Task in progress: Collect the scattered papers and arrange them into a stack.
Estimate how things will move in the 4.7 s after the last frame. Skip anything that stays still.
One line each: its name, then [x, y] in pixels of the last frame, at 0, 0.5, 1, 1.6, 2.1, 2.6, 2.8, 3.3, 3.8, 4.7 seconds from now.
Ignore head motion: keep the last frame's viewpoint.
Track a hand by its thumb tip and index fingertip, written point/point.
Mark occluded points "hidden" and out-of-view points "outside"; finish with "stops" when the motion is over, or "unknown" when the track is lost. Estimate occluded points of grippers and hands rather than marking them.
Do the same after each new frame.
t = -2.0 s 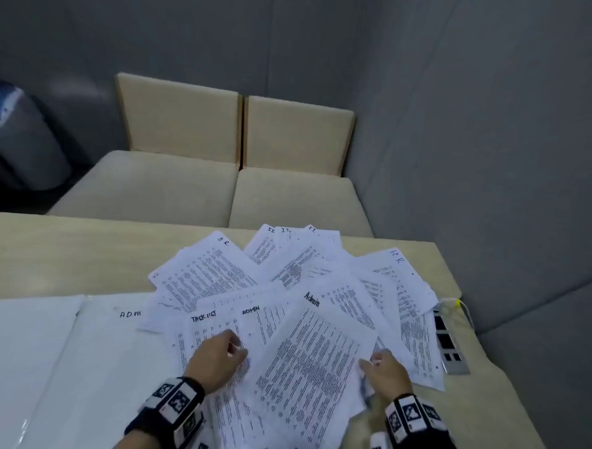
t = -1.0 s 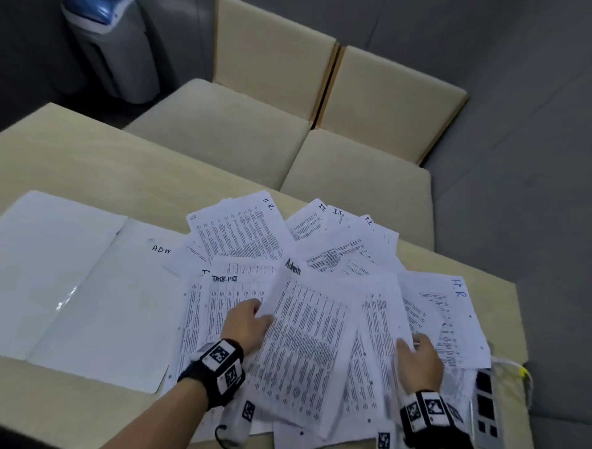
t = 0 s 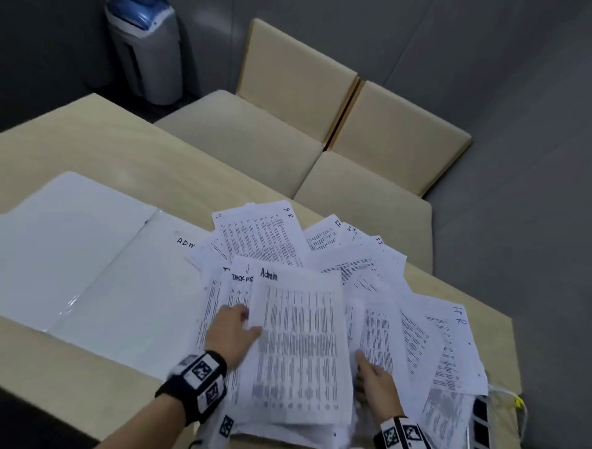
stack of printed papers: [296, 344] [287, 357] [291, 358] [296, 356] [467, 337] [431, 380] [382, 388] [417, 400] [479, 384] [432, 370]
left hand: [260, 322]/[249, 320] [259, 334]/[257, 323] [256, 315]/[239, 318] [276, 326]/[274, 325] [342, 345]/[311, 342] [338, 366]/[318, 349] [349, 353]/[326, 352] [354, 332]/[344, 334] [359, 306]/[339, 287] [394, 382]/[412, 385]
right hand: [353, 353]/[358, 380] [304, 344]/[313, 345] [315, 355]/[320, 345] [325, 348]/[334, 337] [505, 353]/[508, 352] [475, 384]/[471, 372] [417, 382]/[413, 375] [453, 416]/[449, 393] [516, 413]/[499, 411] [454, 386]/[440, 375]

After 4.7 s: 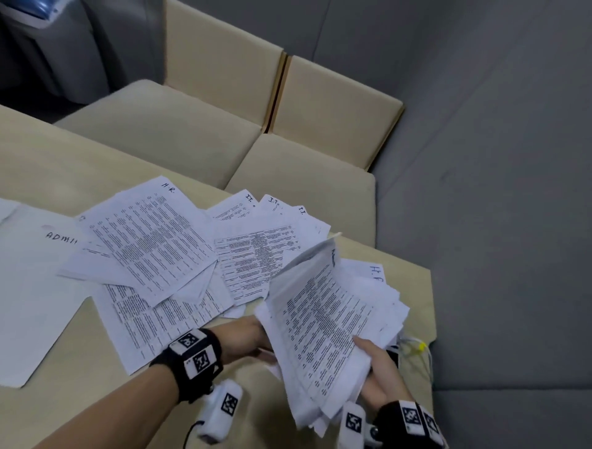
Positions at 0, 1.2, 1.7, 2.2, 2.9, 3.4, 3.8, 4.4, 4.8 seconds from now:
stack of printed papers: [324, 329] [334, 303] [325, 319] [300, 303] [223, 293] [189, 274] [180, 276] [171, 300] [179, 306]
left hand: [278, 347]/[289, 346] [277, 245]/[264, 225] [264, 251]/[260, 242] [269, 245]/[272, 248] [188, 254]/[193, 254] [128, 269]/[105, 277] [136, 261]/[103, 272] [136, 260]/[109, 264] [136, 283]/[108, 283]
right hand: [349, 341]/[344, 333] [349, 308]/[354, 328] [354, 315]/[363, 319] [324, 287]/[322, 291] [258, 269]/[257, 271] [206, 228]/[221, 223] [199, 244]/[209, 235] [250, 265]/[244, 263] [209, 309]/[231, 291]

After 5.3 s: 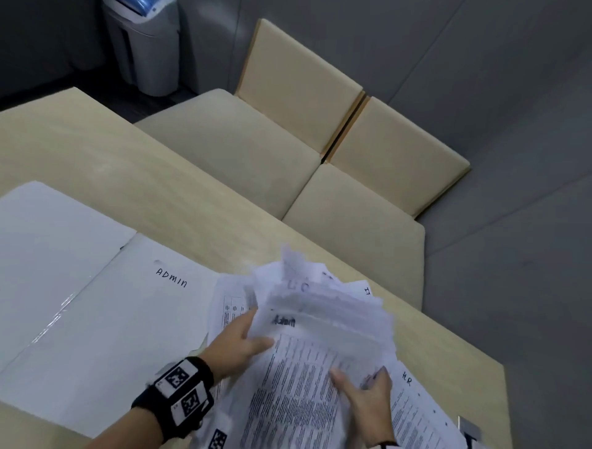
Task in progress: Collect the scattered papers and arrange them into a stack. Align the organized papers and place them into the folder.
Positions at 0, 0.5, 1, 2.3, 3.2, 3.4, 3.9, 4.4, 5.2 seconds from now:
stack of printed papers: [305, 380] [334, 386] [322, 379] [320, 364] [385, 323] [370, 338] [376, 346] [350, 354] [347, 338]
left hand: [277, 338]/[277, 315] [331, 358]/[337, 343] [263, 307]/[228, 285] [283, 285]/[263, 280] [334, 317]/[340, 292] [327, 325]/[332, 293] [347, 318]/[341, 280] [323, 308]/[316, 291] [326, 309]/[321, 288]
right hand: [329, 370]/[359, 355] [361, 393]/[357, 391] [369, 377]/[363, 378] [355, 341]/[363, 342] [397, 351]/[412, 332] [380, 380]/[389, 356] [403, 373]/[423, 347] [392, 373]/[394, 351] [420, 386]/[401, 338]

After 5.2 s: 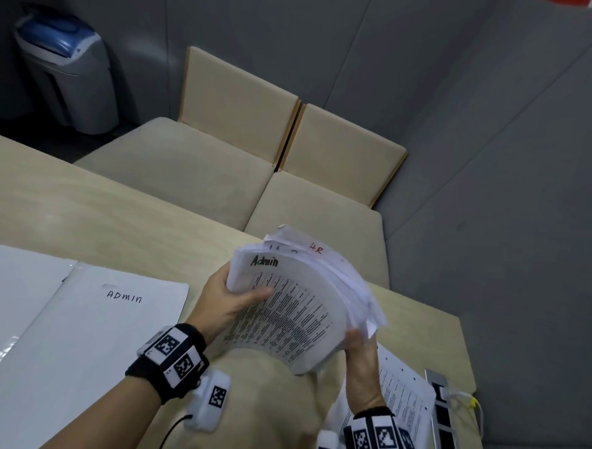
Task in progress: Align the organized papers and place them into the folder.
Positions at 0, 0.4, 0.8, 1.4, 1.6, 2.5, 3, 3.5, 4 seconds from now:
stack of printed papers: [291, 310] [302, 312] [345, 402] [388, 444] [390, 406] [381, 364] [383, 355] [379, 353] [370, 315]
left hand: [269, 290]/[264, 273] [285, 307]/[262, 286] [314, 356]/[311, 341] [356, 417]/[343, 395] [358, 399]/[349, 377] [331, 279]/[333, 286] [345, 272]/[337, 287] [364, 297]/[342, 282] [314, 285]/[311, 270]
right hand: [348, 330]/[344, 302] [319, 339]/[328, 327] [379, 396]/[379, 385] [401, 440]/[407, 441] [415, 412]/[415, 393] [434, 345]/[428, 323] [427, 344]/[432, 313] [423, 342]/[421, 315] [410, 371]/[404, 344]

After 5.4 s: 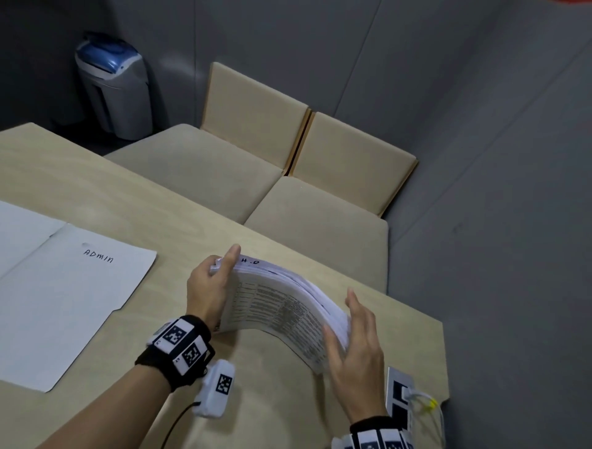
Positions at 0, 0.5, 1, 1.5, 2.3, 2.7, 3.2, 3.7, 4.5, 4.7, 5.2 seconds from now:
stack of printed papers: [279, 310] [281, 309] [284, 311] [289, 319] [332, 331] [316, 300] [296, 319] [288, 312] [284, 300] [288, 303] [298, 314]
left hand: [235, 247]/[232, 274] [245, 239]/[237, 258] [265, 246]/[240, 247] [246, 239]/[238, 249] [247, 296]/[266, 270] [261, 282]/[254, 267] [247, 305]/[238, 296] [249, 294]/[238, 277] [247, 239]/[244, 252] [249, 238]/[246, 256] [234, 244]/[216, 253]
right hand: [329, 327]/[344, 292] [335, 326]/[334, 319] [328, 346]/[321, 329] [332, 337]/[340, 317] [390, 322]/[389, 315] [367, 315]/[385, 322] [330, 343]/[344, 331] [322, 346]/[329, 337] [332, 323]/[328, 295] [331, 323]/[333, 293] [344, 323]/[338, 339]

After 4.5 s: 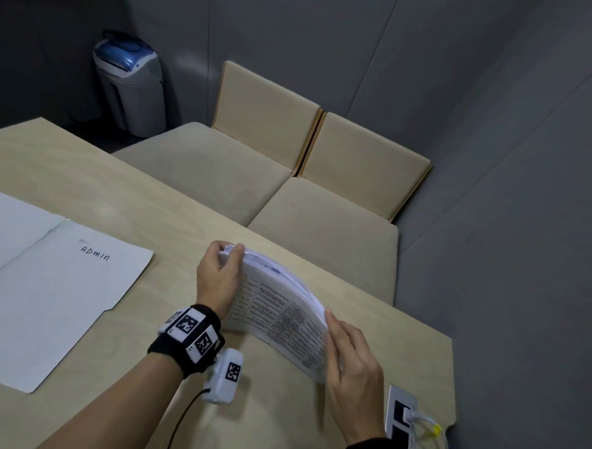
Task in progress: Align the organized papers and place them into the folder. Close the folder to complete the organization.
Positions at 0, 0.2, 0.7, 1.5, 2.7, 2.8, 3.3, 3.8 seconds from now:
stack of printed papers: [276, 310] [281, 313] [290, 327] [133, 308] [72, 305] [74, 304] [61, 298] hidden
white folder labeled ADMIN: [54, 282] [54, 282] [54, 282] [54, 282] [62, 292] [53, 287] [97, 291] [152, 328]
left hand: [241, 243]/[237, 256] [243, 242]/[239, 261] [226, 248]/[208, 256] [69, 289]/[77, 309] outside outside outside [45, 303]/[62, 292]
right hand: [326, 339]/[323, 308] [325, 339]/[330, 306] [340, 339]/[331, 357] [196, 325]/[188, 315] [97, 320]/[113, 320] [100, 320]/[117, 320] [89, 307]/[80, 310] [112, 303]/[118, 312]

